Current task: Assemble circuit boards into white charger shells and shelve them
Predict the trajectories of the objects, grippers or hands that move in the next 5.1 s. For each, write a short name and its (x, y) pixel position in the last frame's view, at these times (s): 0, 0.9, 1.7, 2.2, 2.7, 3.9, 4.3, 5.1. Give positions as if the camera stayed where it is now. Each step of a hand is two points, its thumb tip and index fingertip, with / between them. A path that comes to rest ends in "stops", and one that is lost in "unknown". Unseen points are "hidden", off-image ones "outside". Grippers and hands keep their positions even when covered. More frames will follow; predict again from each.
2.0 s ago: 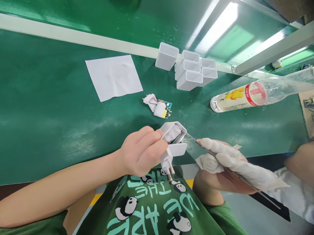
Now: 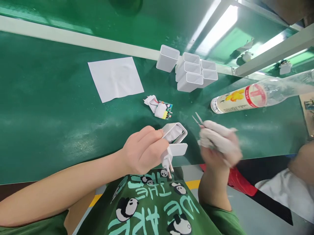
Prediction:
black metal tweezers: (206, 129) (186, 132) stops
white charger with open plug cap: (174, 140) (176, 160) (186, 7) hidden hidden hidden hidden hidden
white charger shell: (168, 59) (168, 59) (168, 59) (168, 59) (167, 47) (166, 140) (161, 135) (167, 146)
circuit board with white plug cap: (247, 55) (247, 55) (247, 55) hidden hidden (239, 114) (219, 133) (192, 149)
left hand: (165, 145)/(163, 150) (173, 161)/(171, 162) (163, 134)/(173, 124) (162, 99)/(167, 78) (171, 57)/(163, 40) (167, 151)/(166, 130) (164, 140)/(160, 134) (170, 150)/(177, 130)
right hand: (198, 140)/(195, 130) (187, 158)/(185, 145) (191, 25)/outside unknown

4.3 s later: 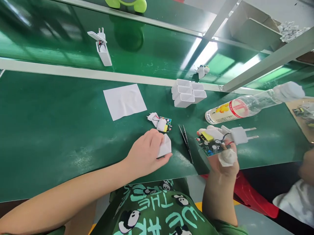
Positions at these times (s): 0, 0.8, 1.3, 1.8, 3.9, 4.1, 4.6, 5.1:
white charger shell: (164, 146) (170, 154) (168, 154) (168, 153) (162, 154) (168, 153) (178, 153) (175, 152)
circuit board with white plug cap: (214, 142) (193, 158) (188, 158) (188, 155) (164, 150) (165, 152) (175, 150) (172, 148)
left hand: (167, 150)/(163, 145) (173, 159)/(176, 140) (171, 157)/(179, 140) (171, 156)/(179, 139) (174, 168)/(167, 146) (171, 160)/(166, 151) (166, 147)/(178, 146) (164, 146)/(174, 148)
right hand: (228, 148)/(222, 129) (192, 175)/(198, 142) (187, 171)/(194, 141) (186, 170)/(193, 139) unknown

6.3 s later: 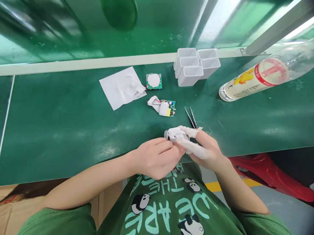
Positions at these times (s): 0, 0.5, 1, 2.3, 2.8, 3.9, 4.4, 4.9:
white charger shell: (176, 136) (169, 139) (176, 135) (161, 134) (160, 134) (160, 32) outside outside
circuit board with white plug cap: (177, 134) (169, 138) (182, 134) (155, 136) (154, 136) (161, 11) hidden hidden
circuit board with white plug cap: (154, 81) (154, 81) (154, 81) (154, 81) (154, 81) (154, 81) (147, 87) (270, 128)
left hand: (177, 154)/(180, 157) (183, 150)/(179, 131) (149, 147)/(157, 121) (175, 156)/(169, 126) (170, 169)/(159, 128) (143, 113)/(141, 102) (135, 105)/(128, 89) (190, 85)/(185, 81)
right hand: (184, 146)/(175, 140) (186, 145)/(174, 143) (181, 150)/(174, 142) (181, 144)/(173, 126) (179, 146)/(172, 123) (171, 33)/(176, 1) (151, 83)/(146, 78) outside/(282, 104)

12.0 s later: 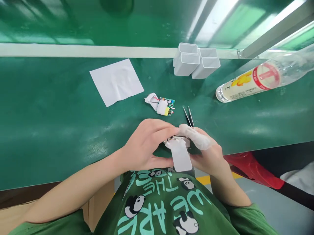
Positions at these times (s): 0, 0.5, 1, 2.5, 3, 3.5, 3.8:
circuit board with white plug cap: (179, 148) (173, 134) (174, 136) (174, 139) (182, 138) (204, 138) (197, 130)
white charger shell: (179, 141) (179, 137) (181, 137) (167, 139) (178, 140) (186, 134) (180, 140)
left hand: (180, 163)/(181, 132) (156, 139)/(168, 134) unknown
right hand: (179, 149)/(179, 127) (177, 142)/(180, 127) (177, 142)/(183, 127) (179, 145)/(171, 139) (180, 145)/(175, 138) (185, 151)/(180, 142) (188, 147)/(190, 129)

